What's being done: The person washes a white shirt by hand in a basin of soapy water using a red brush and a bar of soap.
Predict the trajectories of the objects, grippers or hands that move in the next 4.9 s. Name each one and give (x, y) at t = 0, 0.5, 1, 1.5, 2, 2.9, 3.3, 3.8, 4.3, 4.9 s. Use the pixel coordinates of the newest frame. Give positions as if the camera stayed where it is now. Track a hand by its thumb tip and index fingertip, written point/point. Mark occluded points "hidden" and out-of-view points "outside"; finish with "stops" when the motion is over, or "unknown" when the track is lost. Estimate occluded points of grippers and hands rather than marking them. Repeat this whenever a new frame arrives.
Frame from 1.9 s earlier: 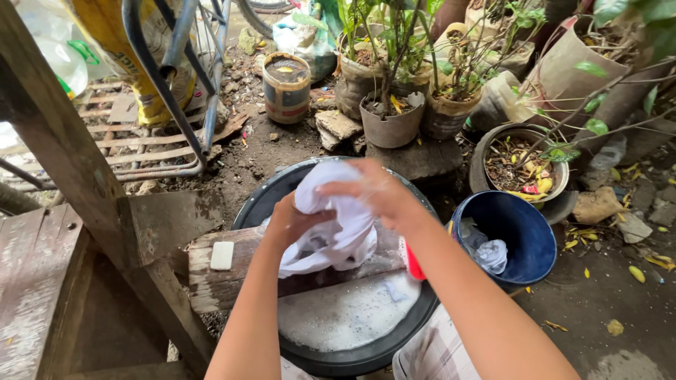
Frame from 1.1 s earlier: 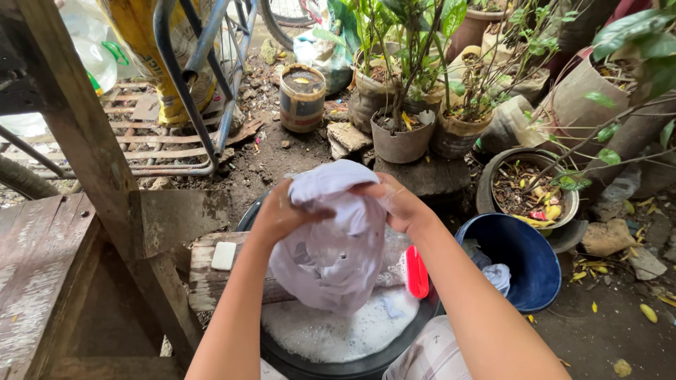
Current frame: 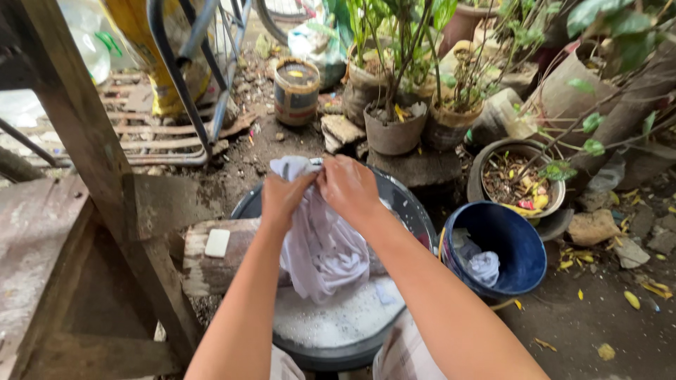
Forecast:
white shirt: (320, 241) (325, 232) (332, 223) (318, 231) (334, 250) (320, 215) (330, 178) (333, 228) (329, 205) (327, 230)
left hand: (313, 175)/(304, 189) (310, 200)/(301, 201) (300, 149)/(323, 156) (302, 172)/(284, 186) (313, 172)/(325, 177) (288, 204)/(279, 197) (260, 183)/(277, 188) (316, 203)/(307, 170) (305, 212)/(308, 216) (293, 170)/(305, 172)
right hand: (320, 173)/(327, 175) (346, 148)/(339, 155) (344, 162)/(345, 161) (322, 166)/(330, 169) (307, 140)/(308, 171) (313, 143)/(311, 139) (393, 101)/(388, 101) (327, 200)/(314, 186) (344, 133)/(348, 119) (326, 213)/(314, 203)

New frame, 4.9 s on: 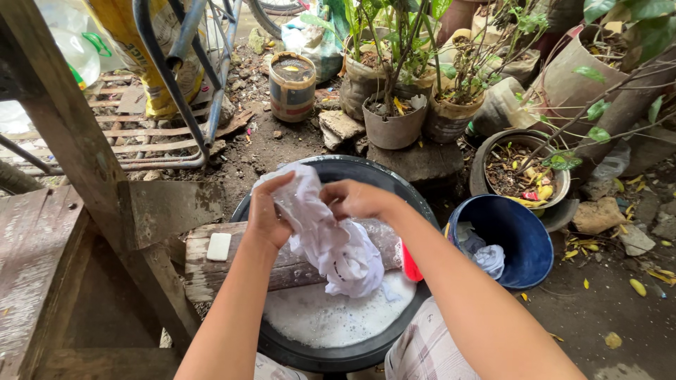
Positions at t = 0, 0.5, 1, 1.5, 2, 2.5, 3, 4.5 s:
white shirt: (327, 232) (316, 229) (327, 230) (324, 228) (319, 220) (339, 245) (319, 219) (332, 198)
left hand: (290, 173)/(302, 174) (303, 208)/(299, 213) (294, 177)/(307, 180) (305, 188)/(309, 195) (278, 170)/(281, 184) (325, 196)/(332, 200) (265, 195)/(268, 202) (207, 162)/(217, 152)
right hand: (326, 215)/(314, 205) (339, 170)/(344, 168) (323, 189)/(313, 199) (360, 153)/(355, 156) (333, 191)/(337, 184) (305, 157)/(305, 176) (393, 142)/(404, 146) (405, 149)/(397, 138)

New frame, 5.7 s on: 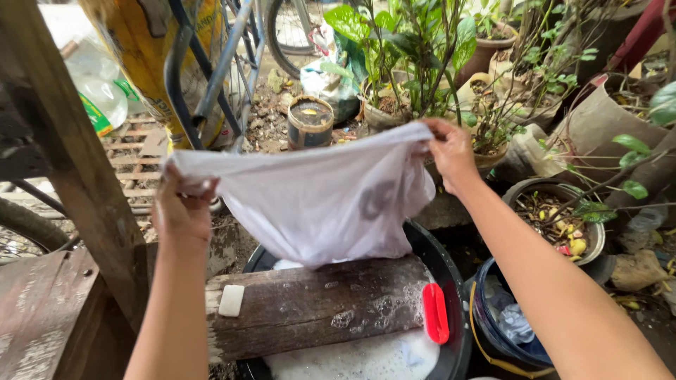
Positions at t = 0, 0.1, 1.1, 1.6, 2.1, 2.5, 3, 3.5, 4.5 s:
white shirt: (322, 198) (315, 192) (351, 277) (353, 276) (350, 269) (346, 274) stops
left hand: (165, 167)/(174, 159) (160, 173)/(170, 165) (259, 333)/(251, 335) (322, 304)/(315, 279) (327, 317)/(327, 289) (252, 294)/(251, 269) (272, 285)/(279, 270) (295, 310)/(287, 285) (268, 307)/(262, 296)
right hand: (422, 137)/(416, 125) (426, 139)/(422, 126) (421, 313)/(420, 301) (367, 347)/(369, 355) (329, 291)/(317, 288) (300, 289)/(310, 260) (347, 365)/(345, 359) (302, 317)/(293, 299) (327, 327)/(326, 309)

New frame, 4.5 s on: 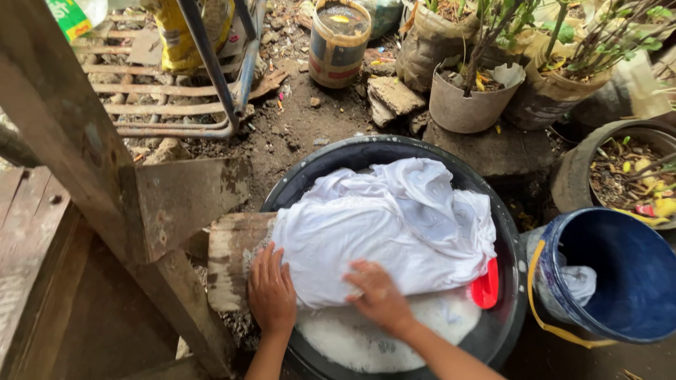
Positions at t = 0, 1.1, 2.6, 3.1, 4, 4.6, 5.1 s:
white shirt: (382, 230) (374, 234) (383, 244) (374, 233) stops
red scrub brush: (486, 284) (486, 284) (398, 258) (405, 253) (428, 245) (431, 230) (415, 217)
left hand: (287, 265)/(280, 252) (287, 278)/(277, 275) (292, 269)/(280, 270) (278, 256)/(279, 260) (266, 258)/(268, 264) stops
right hand: (355, 291)/(355, 270) (377, 238)/(383, 212) (398, 263)/(411, 259) (384, 252)/(405, 249) (401, 247)/(415, 227) (407, 234)/(424, 217) (386, 224)/(402, 206)

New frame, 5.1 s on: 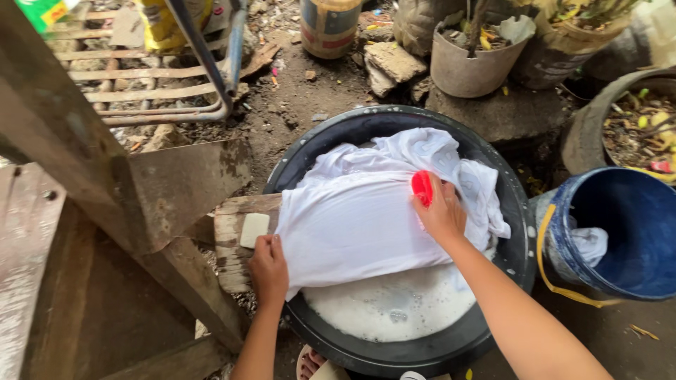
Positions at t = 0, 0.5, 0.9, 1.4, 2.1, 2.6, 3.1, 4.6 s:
red scrub brush: (423, 190) (436, 222) (332, 252) (296, 228) (315, 192) (424, 209) (380, 187) (394, 300)
left hand: (274, 236)/(276, 244) (273, 236)/(277, 244) (277, 238)/(277, 245) (272, 236)/(274, 238) (265, 244)/(265, 239) (282, 236)/(287, 261) (282, 239)/(286, 251) (296, 244)/(293, 244)
right hand: (393, 199)/(409, 180) (409, 228)/(419, 210) (340, 265)/(347, 234) (311, 242)/(318, 208) (308, 213)/(318, 188) (398, 219)/(418, 200) (363, 201)/(383, 184) (394, 310)/(405, 307)

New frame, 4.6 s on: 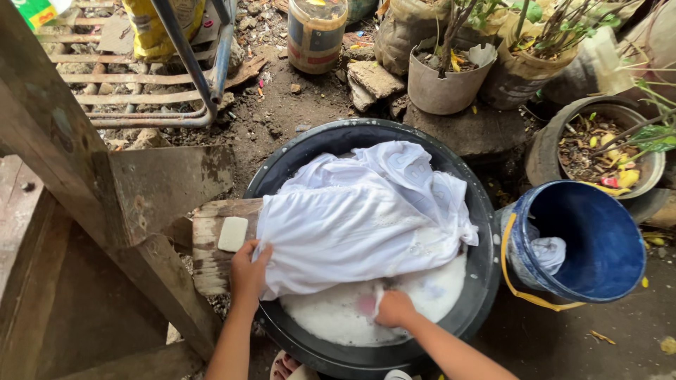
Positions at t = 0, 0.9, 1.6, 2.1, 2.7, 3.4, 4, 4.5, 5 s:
red scrub brush: (368, 304) (321, 233) (340, 251) (307, 256) (321, 228) (432, 227) (384, 303) (296, 231) (322, 239)
left hand: (271, 246)/(269, 247) (280, 245)/(272, 251) (273, 245)/(266, 253) (273, 248)/(262, 249) (269, 247)/(264, 254) (249, 242)/(257, 236) (300, 262)/(286, 256) (250, 240)/(251, 245) (273, 239)/(265, 250)
right hand: (368, 314)/(379, 311) (328, 248)/(339, 222) (340, 261)/(352, 236) (318, 265)/(328, 241) (335, 234)/(339, 209) (420, 238)/(445, 223) (400, 317)/(398, 301) (296, 247)/(308, 222) (340, 245)/(352, 224)

